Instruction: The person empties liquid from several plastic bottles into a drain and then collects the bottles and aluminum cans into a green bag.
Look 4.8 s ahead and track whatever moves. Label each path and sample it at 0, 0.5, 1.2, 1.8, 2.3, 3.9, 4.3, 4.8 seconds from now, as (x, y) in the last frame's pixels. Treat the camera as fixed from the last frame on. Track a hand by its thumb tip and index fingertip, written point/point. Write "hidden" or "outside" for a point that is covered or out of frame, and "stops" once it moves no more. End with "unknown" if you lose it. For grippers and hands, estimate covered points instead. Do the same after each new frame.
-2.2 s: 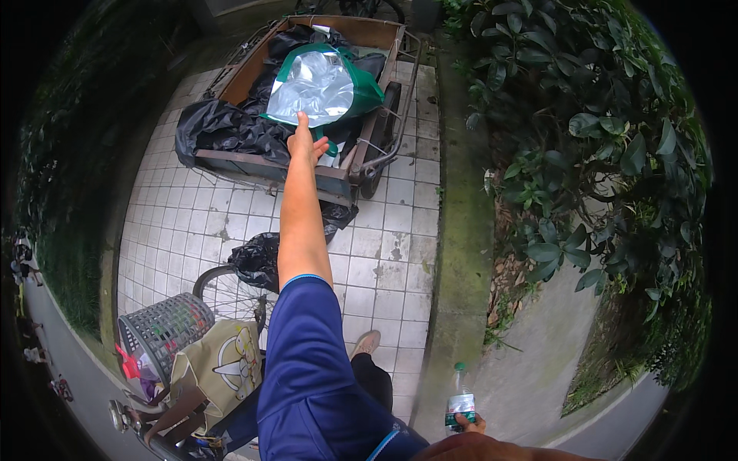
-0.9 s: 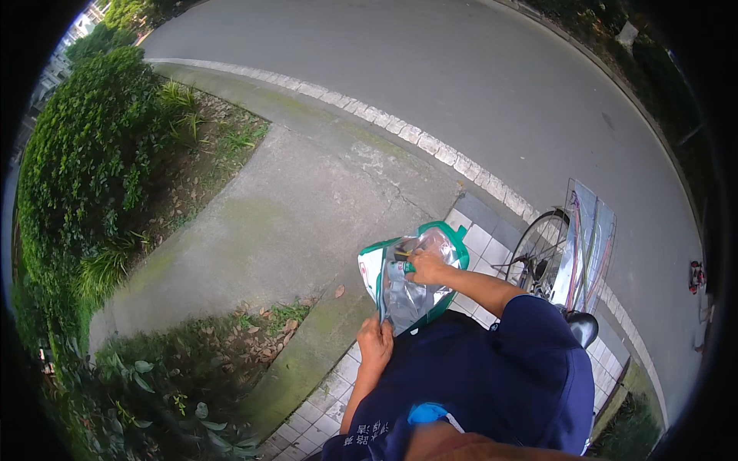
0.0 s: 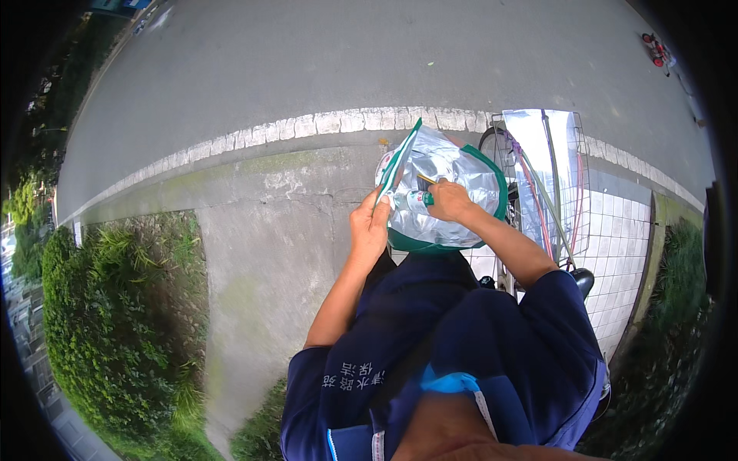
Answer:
green tote bag with silver lining: (441, 190) (422, 101) outside outside outside outside outside outside
clear water bottle with green cap: (413, 199) (390, 110) hidden hidden hidden hidden hidden hidden
left hand: (387, 198)/(386, 186) (355, 79)/(357, 75) (265, 1)/outside outside/(199, 2) outside outside (160, 4)/(161, 4) outside/(148, 1)
right hand: (434, 210)/(435, 197) (404, 123)/(415, 113) outside outside outside outside outside outside

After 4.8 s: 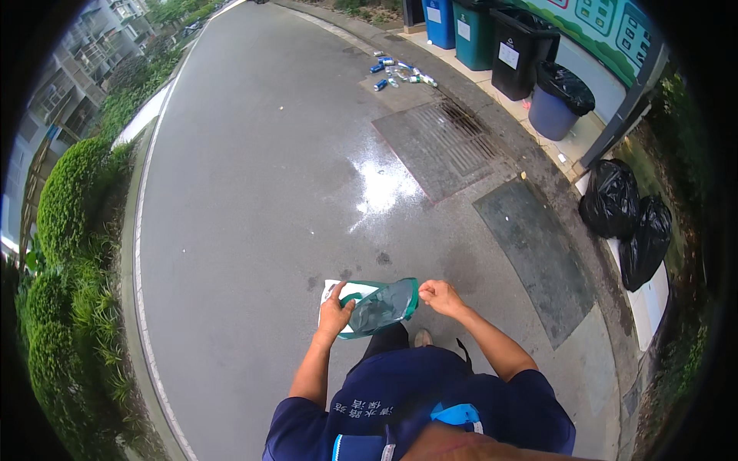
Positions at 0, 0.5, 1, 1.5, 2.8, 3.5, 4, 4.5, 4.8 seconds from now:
green tote bag with silver lining: (371, 308) (344, 190) (346, 117) (334, 84) (362, 46) (361, 49) stops
clear water bottle with green cap: hidden (393, 78) (393, 78) (393, 78) (394, 77) (368, 54) (357, 52) hidden hidden
tall blue can: (381, 84) (381, 84) (381, 84) (381, 84) (381, 84) (381, 84) (381, 84) (359, 51) (359, 51)
left hand: (352, 301)/(343, 285) (372, 199)/(371, 200) (335, 117)/(329, 117) (320, 81)/(321, 81) (350, 44)/(351, 46) (345, 43)/(346, 43) (341, 44)/(342, 44) stops
right hand: (423, 295)/(423, 293) (358, 176)/(368, 181) (364, 104)/(369, 109) (419, 123)/(424, 128) (397, 81)/(400, 81) (377, 55)/(375, 50) (387, 84)/(385, 80) (378, 58)/(382, 55) (390, 77)/(396, 72)

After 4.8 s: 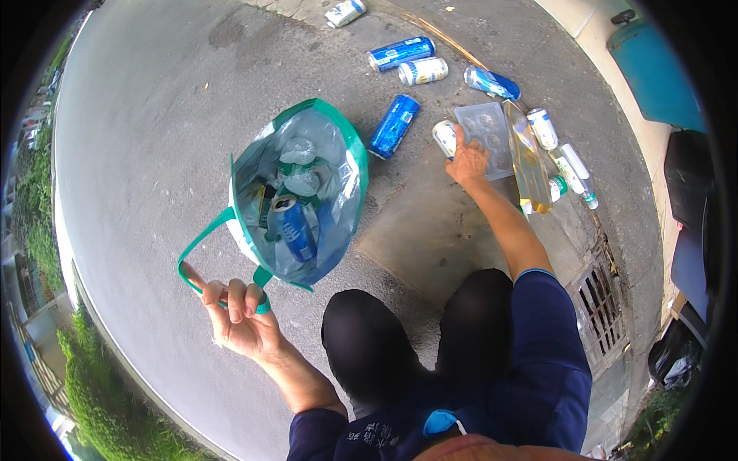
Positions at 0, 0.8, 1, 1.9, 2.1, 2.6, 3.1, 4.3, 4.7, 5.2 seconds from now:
green tote bag with silver lining: (297, 192) (264, 217) (239, 232) (280, 199) (283, 205) (302, 180) (278, 191) (305, 191) (312, 184) (283, 191)
clear plastic tray: (485, 138) (301, 162) (271, 205) (271, 205) (271, 205) hidden hidden hidden hidden hidden
tall blue can: (393, 126) (393, 126) (388, 127) (285, 219) (285, 219) (285, 219) hidden hidden hidden hidden
short white can: (423, 71) (423, 71) (423, 71) (418, 71) (426, 86) (409, 88) (312, 235) hidden hidden hidden
tall blue can: (401, 53) (401, 53) (401, 53) (401, 53) (401, 53) (411, 59) (313, 173) (308, 197) stops
dented blue can: (492, 83) (492, 83) (492, 83) (492, 83) (492, 83) (492, 83) (492, 83) (547, 137) (524, 139) (395, 155)
short white can: (542, 129) (542, 129) (542, 129) (542, 129) (542, 129) (542, 129) (542, 129) (534, 117) (493, 112) (387, 111)
left hand: (204, 301)/(188, 262) (181, 304)/(172, 272) (173, 301)/(159, 270) (178, 292)/(166, 259) (185, 293)/(172, 263) (183, 283)/(170, 252) (177, 294)/(163, 261) (180, 268)/(169, 250) (189, 274)/(178, 257) (184, 290)/(165, 258)
right hand: (446, 163)/(462, 129) (317, 194)/(298, 180) (418, 123)/(403, 109) (417, 89)/(416, 57) (431, 104)/(431, 75) (419, 94)/(410, 76) (337, 213)/(328, 198) (541, 138)/(547, 126) (527, 145)/(539, 137) (417, 155)/(412, 133)

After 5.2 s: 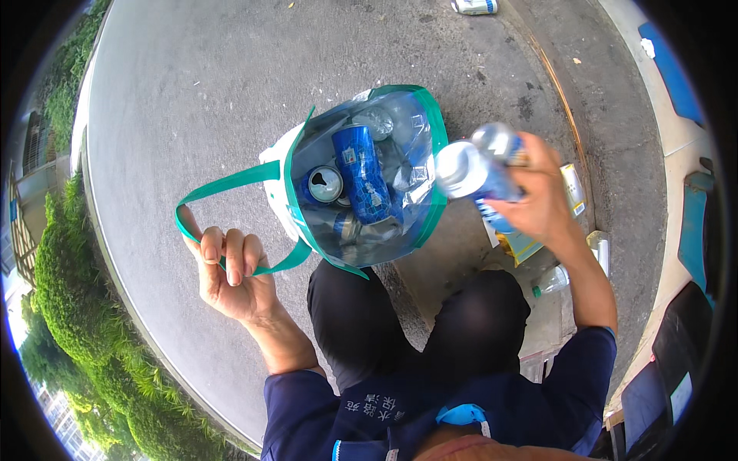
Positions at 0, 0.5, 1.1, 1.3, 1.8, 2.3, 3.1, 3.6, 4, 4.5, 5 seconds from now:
green tote bag with silver lining: (357, 176) (280, 193) (270, 190) (272, 189) (279, 187) (274, 194) (273, 204) (262, 206) stops
dented blue can: (479, 184) (397, 178) hidden hidden hidden hidden hidden hidden hidden hidden hidden
clear water bottle with green cap: (553, 280) (553, 280) (553, 280) (572, 273) (581, 297) (559, 276) (575, 205) (241, 221) (262, 203) stops
large clear tea bottle with white label: (598, 254) (598, 254) (598, 254) (598, 254) (604, 266) (596, 257) (345, 177) (241, 224) (238, 182) (266, 203) (439, 273)
left hand: (199, 248)/(186, 203) (167, 241)/(168, 236) (149, 233)/(158, 224) (162, 231)/(167, 220) (179, 214)/(174, 197) (180, 212)/(181, 203) (161, 233)/(171, 222) (181, 247)/(176, 234) (228, 245)/(160, 236) (292, 243)/(234, 170) (338, 291)/(378, 203)
right hand: (501, 198)/(507, 175) (319, 244)/(297, 205) (588, 285)/(607, 287) (559, 277)/(560, 284) (572, 329)/(586, 303) (547, 308)/(565, 290) (544, 342)/(507, 248) (267, 234)/(260, 182) (248, 170)/(266, 132) (315, 40)/(393, 101) (547, 142)/(526, 139)

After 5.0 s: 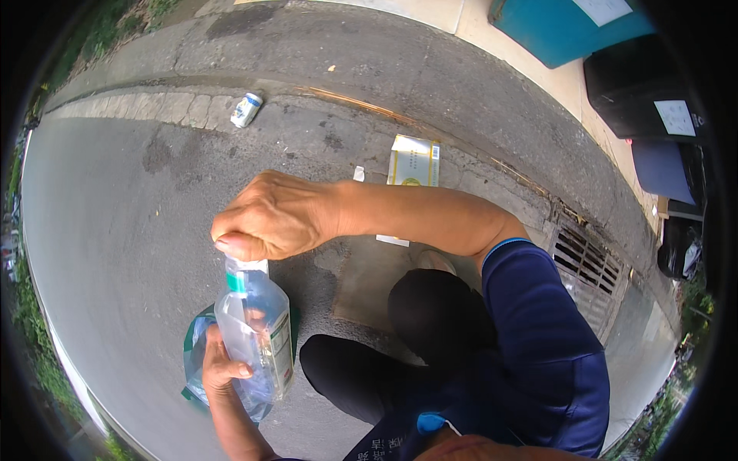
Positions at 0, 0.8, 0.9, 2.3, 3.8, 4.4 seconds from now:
large clear tea bottle with white label: (254, 328) (474, 172) (485, 171) (389, 252) (256, 373) (222, 381)
white bottle cap: hidden hidden hidden (430, 162) (227, 236) (195, 336)
flat silver and yellow package: (413, 179) (413, 187) (413, 188) (355, 195) (185, 345) (289, 425)
left hand: (252, 369)/(253, 315) (415, 200)/(388, 186) (412, 210)/(382, 194) (401, 300)/(370, 279) outside (292, 450)/(303, 449)
right hand: (229, 242)/(239, 240) (485, 160)/(464, 166) (496, 158)/(474, 164) (438, 114)/(407, 143) (196, 229)/(251, 235) (188, 342)/(202, 319)

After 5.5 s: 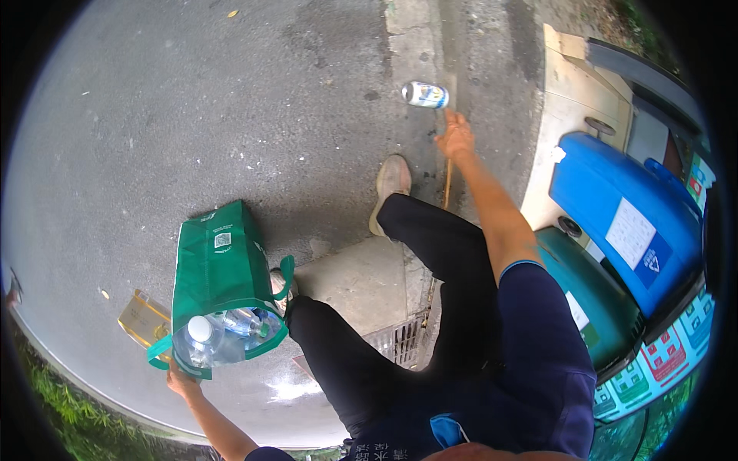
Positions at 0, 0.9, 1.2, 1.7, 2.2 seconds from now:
green tote bag with silver lining: (225, 288) (210, 337) (212, 346) (243, 412) outside
large clear tea bottle with white label: (205, 338) (197, 364) (201, 374) (243, 441) outside
white bottle cap: (199, 328) (192, 358) (201, 360) (246, 406) hidden
flat silver and yellow package: (146, 323) (157, 348) (164, 348) (165, 399) outside
short white can: (426, 95) (296, 335) (264, 298) hidden hidden
left hand: (171, 357)/(174, 357) (187, 380)/(186, 378) (197, 378)/(195, 376) (223, 423)/(217, 422) outside
right hand: (437, 137)/(448, 110) (314, 322)/(302, 284) (316, 297)/(288, 254) (271, 391)/(274, 392) outside

